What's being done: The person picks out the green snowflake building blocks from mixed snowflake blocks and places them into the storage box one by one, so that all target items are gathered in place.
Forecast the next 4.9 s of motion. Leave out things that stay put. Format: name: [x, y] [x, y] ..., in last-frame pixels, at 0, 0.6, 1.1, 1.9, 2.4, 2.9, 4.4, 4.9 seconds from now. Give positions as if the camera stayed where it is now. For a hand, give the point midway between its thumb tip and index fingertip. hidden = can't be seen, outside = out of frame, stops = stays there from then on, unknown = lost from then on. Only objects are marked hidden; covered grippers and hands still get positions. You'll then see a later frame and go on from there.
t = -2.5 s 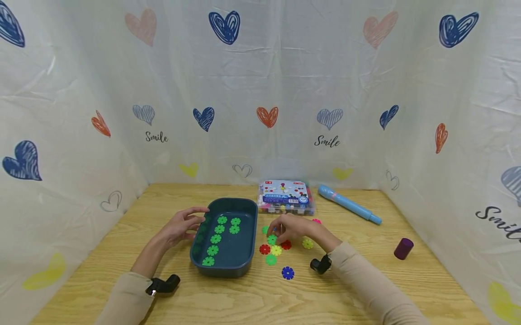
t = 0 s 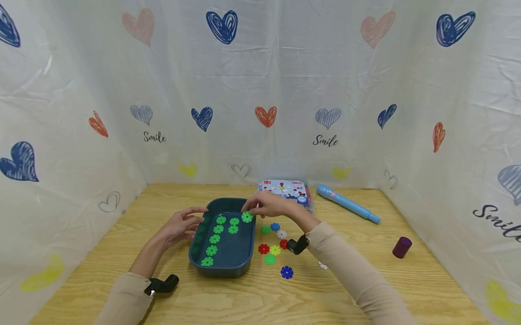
green snowflake block: [247, 217] [235, 225] [231, 229] [231, 236] stops
right hand: [243, 214] [231, 223] [226, 227] [226, 233] [228, 221] [248, 218] [268, 264] [268, 264]

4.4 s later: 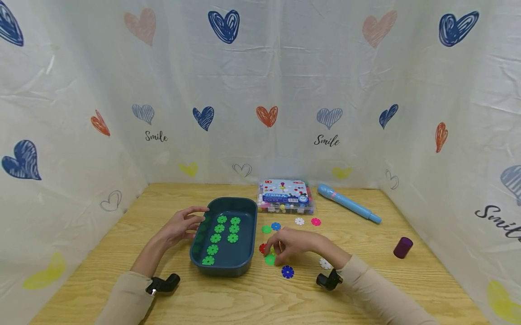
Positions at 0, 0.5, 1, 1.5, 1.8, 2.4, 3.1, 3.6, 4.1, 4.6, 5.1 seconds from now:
green snowflake block: [270, 259] [270, 259] [272, 260] [274, 258] [275, 258] [275, 253] [266, 235] [245, 234] [237, 239] [232, 244] [231, 246]
right hand: [269, 263] [269, 263] [270, 264] [272, 262] [273, 259] [272, 251] [262, 232] [241, 232] [232, 236] [226, 241] [224, 244]

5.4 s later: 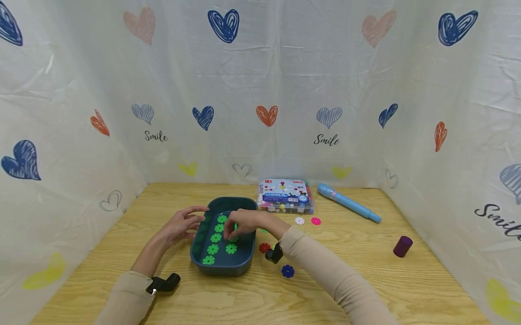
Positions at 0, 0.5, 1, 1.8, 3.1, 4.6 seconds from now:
right hand: [224, 241] [235, 227] [256, 224] [272, 230] [263, 232] [264, 232]

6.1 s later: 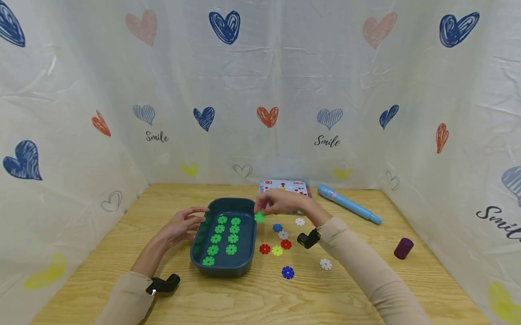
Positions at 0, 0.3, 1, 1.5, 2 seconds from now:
green snowflake block: [260, 218] [249, 223] [231, 245] [229, 257] [229, 260]
right hand: [255, 216] [244, 221] [225, 242] [224, 254] [223, 253]

